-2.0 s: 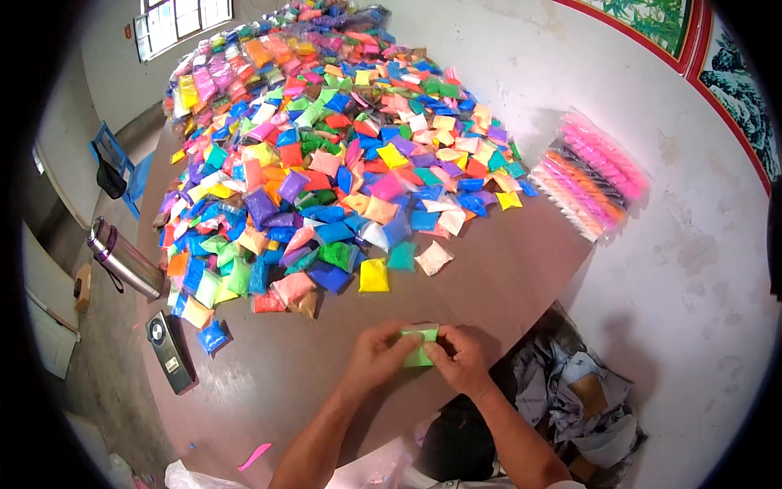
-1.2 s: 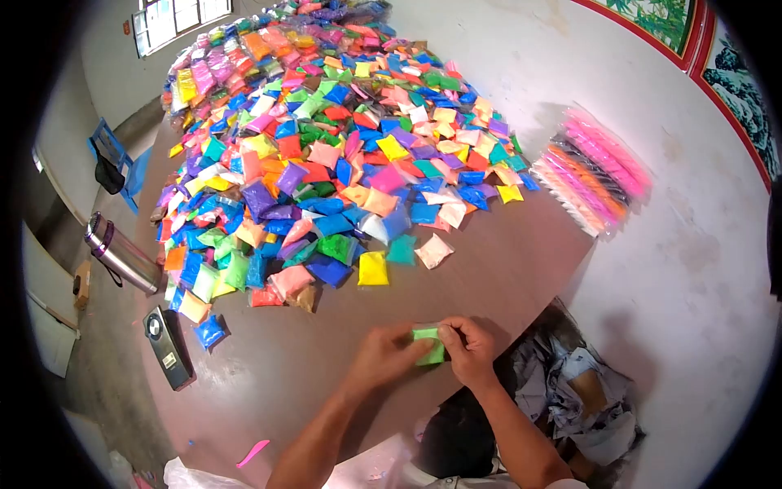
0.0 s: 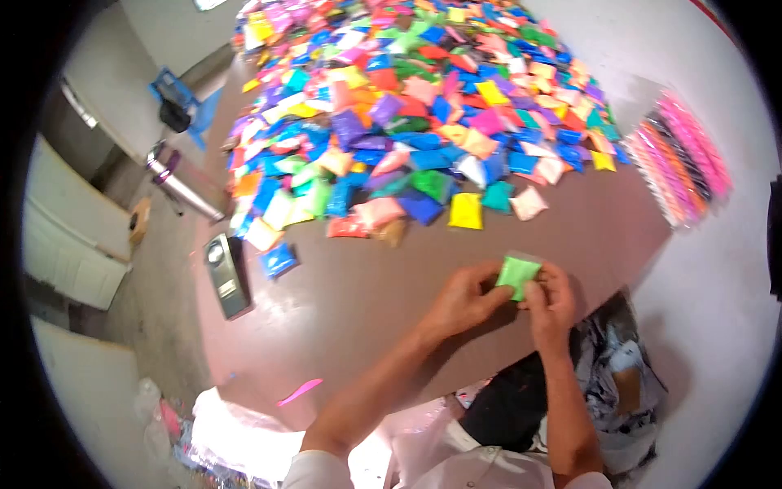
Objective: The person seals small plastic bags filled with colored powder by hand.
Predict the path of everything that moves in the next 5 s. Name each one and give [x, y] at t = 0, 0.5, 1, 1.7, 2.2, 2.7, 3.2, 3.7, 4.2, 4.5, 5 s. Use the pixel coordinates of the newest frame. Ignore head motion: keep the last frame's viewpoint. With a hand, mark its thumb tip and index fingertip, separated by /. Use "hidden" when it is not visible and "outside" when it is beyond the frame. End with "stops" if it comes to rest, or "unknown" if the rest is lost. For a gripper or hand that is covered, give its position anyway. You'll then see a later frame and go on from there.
small bag of light green powder: [518, 275] [536, 277] [524, 281] [512, 293] [511, 296] [513, 295] [512, 293] [513, 298] [448, 356] [432, 358] [437, 354]
left hand: [512, 290]/[513, 274] [525, 304]/[520, 274] [508, 295]/[510, 285] [507, 284]/[508, 281] [507, 284]/[507, 281] [509, 280]/[509, 277] [508, 287]/[508, 284] [502, 324]/[486, 298] [443, 349]/[439, 336] [427, 368]/[418, 353] [430, 364]/[424, 348]
right hand: [528, 283]/[534, 266] [544, 281]/[537, 273] [532, 289]/[528, 274] [522, 291]/[521, 277] [516, 295]/[518, 280] [522, 288]/[521, 279] [521, 290]/[522, 280] [523, 294]/[519, 282] [467, 356]/[462, 342] [444, 350]/[440, 337] [450, 360]/[445, 337]

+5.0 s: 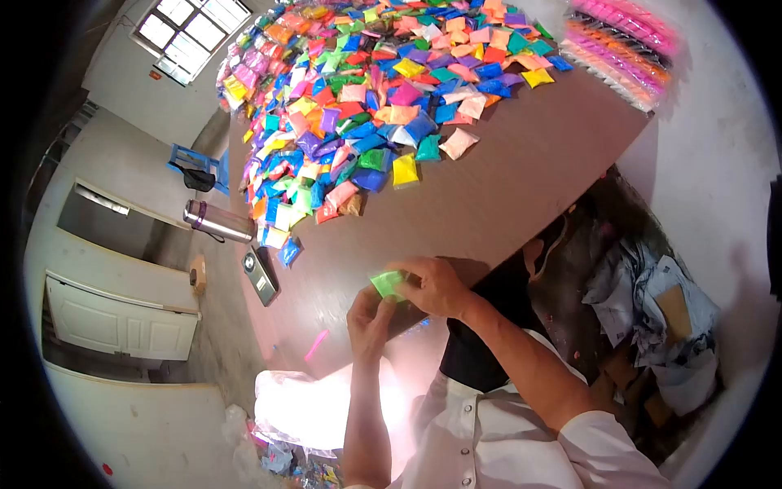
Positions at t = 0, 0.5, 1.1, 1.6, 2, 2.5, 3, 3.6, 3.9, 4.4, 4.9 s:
small bag of light green powder: [390, 285] [386, 279] [386, 276] [391, 284] [394, 290] [400, 299] [401, 303] [395, 298] [394, 293] stops
right hand: [396, 286]/[388, 268] [397, 287]/[395, 269] [398, 286]/[396, 266] [397, 281]/[396, 269] [398, 285]/[396, 276] [398, 283]/[398, 281] [397, 285]/[397, 282] [397, 284]/[396, 279] [398, 286]/[395, 279] [398, 287]/[394, 276] [395, 287]/[388, 268]

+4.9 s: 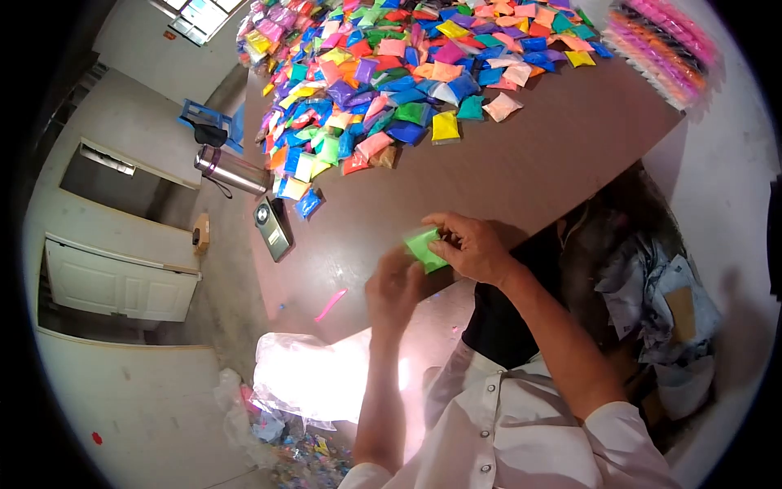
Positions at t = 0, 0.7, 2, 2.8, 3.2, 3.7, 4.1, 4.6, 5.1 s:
small bag of light green powder: [428, 249] [431, 258] [470, 242] stops
pink plastic sculpting knife: [330, 306] [379, 300] [396, 268] [400, 201] [427, 244] [406, 214] [432, 260] [406, 282] [441, 256]
left hand: [416, 264]/[406, 249] [399, 321]/[381, 306] [390, 274]/[391, 272] [397, 204]/[395, 201] [418, 242]/[418, 239] [399, 216]/[399, 215] [424, 258]/[426, 256] [396, 285]/[398, 284] [436, 258]/[441, 250]
right hand: [432, 244]/[426, 223] [440, 285]/[437, 269] [478, 269]/[479, 254] stops

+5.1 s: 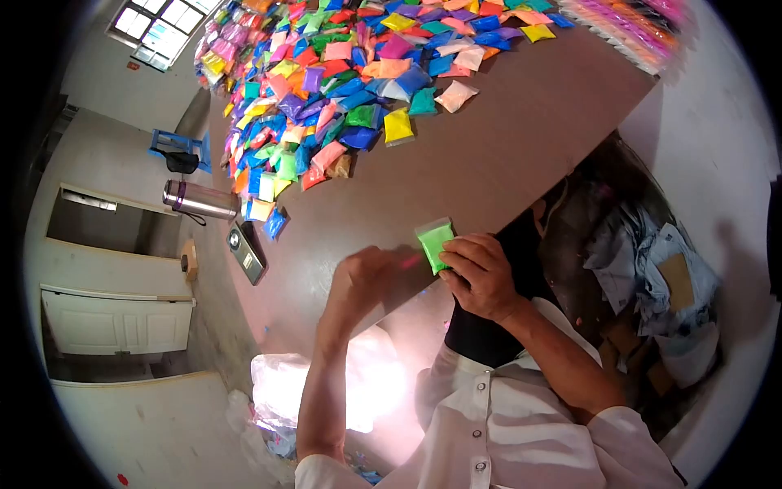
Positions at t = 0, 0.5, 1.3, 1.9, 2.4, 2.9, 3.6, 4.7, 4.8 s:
small bag of light green powder: [437, 244] [439, 245] [438, 246] [438, 246] [438, 246] [437, 247] [437, 246] [408, 272] [408, 271]
pink plastic sculpting knife: [404, 264] [363, 244] [351, 240] [402, 318] [372, 238] [385, 319] [412, 324] [384, 299] [400, 288]
left hand: [398, 268]/[402, 259] [354, 251]/[357, 249] [344, 246]/[345, 245] [391, 319]/[395, 320] [364, 242]/[365, 239] [376, 323]/[379, 320] [399, 323]/[401, 323] [376, 308]/[375, 305] [386, 297]/[386, 294]
right hand: [447, 271]/[445, 257] [448, 270]/[447, 257] [448, 270]/[448, 258] [449, 270]/[447, 257] [448, 272]/[447, 259] [448, 272]/[446, 259] [448, 272]/[446, 258] [428, 296]/[419, 288] [426, 298]/[417, 291]

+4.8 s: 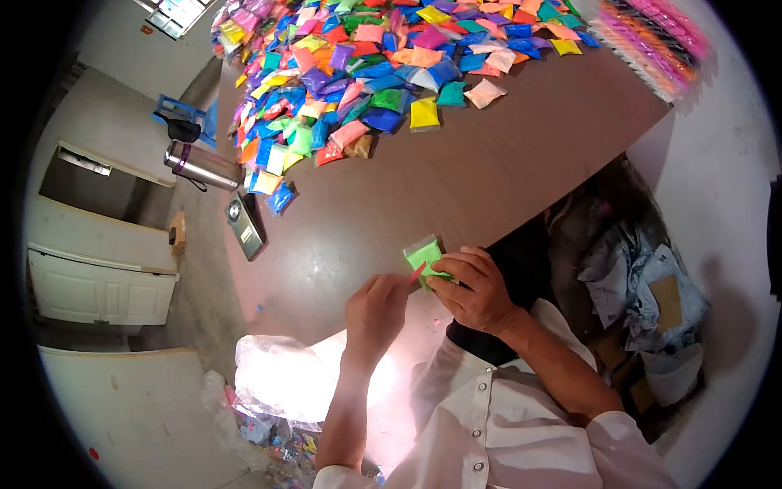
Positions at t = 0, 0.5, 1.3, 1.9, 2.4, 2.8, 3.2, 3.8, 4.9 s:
small bag of light green powder: [425, 258] [427, 255] [431, 261] [431, 258] [430, 260] [448, 255] [461, 251] stops
pink plastic sculpting knife: [414, 275] [429, 272] [420, 239] [417, 273] [401, 263] [400, 270] [451, 262] [419, 253] [424, 253]
left hand: [399, 283]/[398, 280] [416, 281]/[414, 280] [410, 247]/[408, 251] [407, 279]/[403, 281] [391, 268]/[386, 272] [394, 280]/[390, 282] [437, 265]/[433, 267] [413, 260]/[412, 262] [412, 262]/[413, 265]
right hand: [441, 287]/[433, 279] [444, 284]/[437, 278] [448, 286]/[441, 277] [446, 287]/[441, 276] [446, 287]/[442, 275] [455, 278]/[455, 261] [477, 266]/[480, 247] stops

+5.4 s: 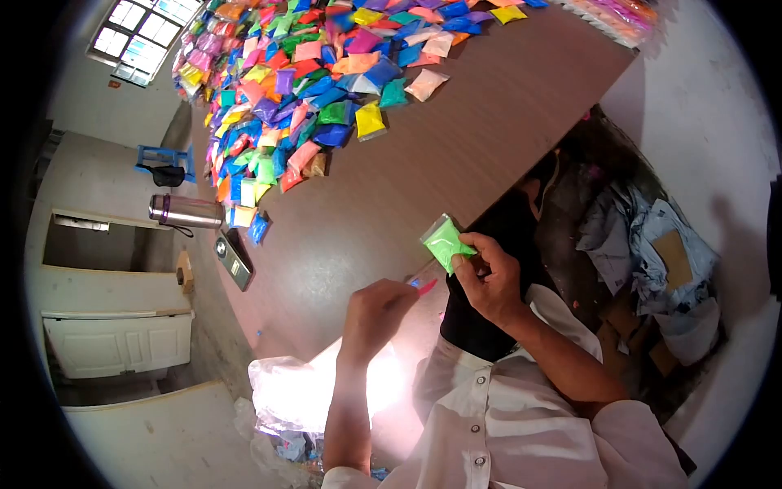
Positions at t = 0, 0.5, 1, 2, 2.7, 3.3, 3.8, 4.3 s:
small bag of light green powder: [447, 243] [458, 240] [457, 238] [456, 237] [457, 238] [443, 240] [385, 248] [381, 253]
pink plastic sculpting knife: [422, 291] [406, 277] [404, 276] [381, 264] [401, 293] [347, 294] [306, 268] [308, 267]
left hand: [408, 292]/[407, 288] [396, 284]/[396, 278] [395, 284]/[395, 278] [375, 273]/[376, 268] [384, 302]/[390, 298] [342, 304]/[343, 305] [304, 275]/[304, 277] [306, 276]/[304, 278]
right hand: [457, 260]/[461, 240] [469, 258]/[474, 238] [469, 255]/[476, 230] [468, 255]/[474, 233] [469, 255]/[475, 232] [454, 257]/[457, 232] [403, 266]/[401, 235] [388, 283]/[371, 249]

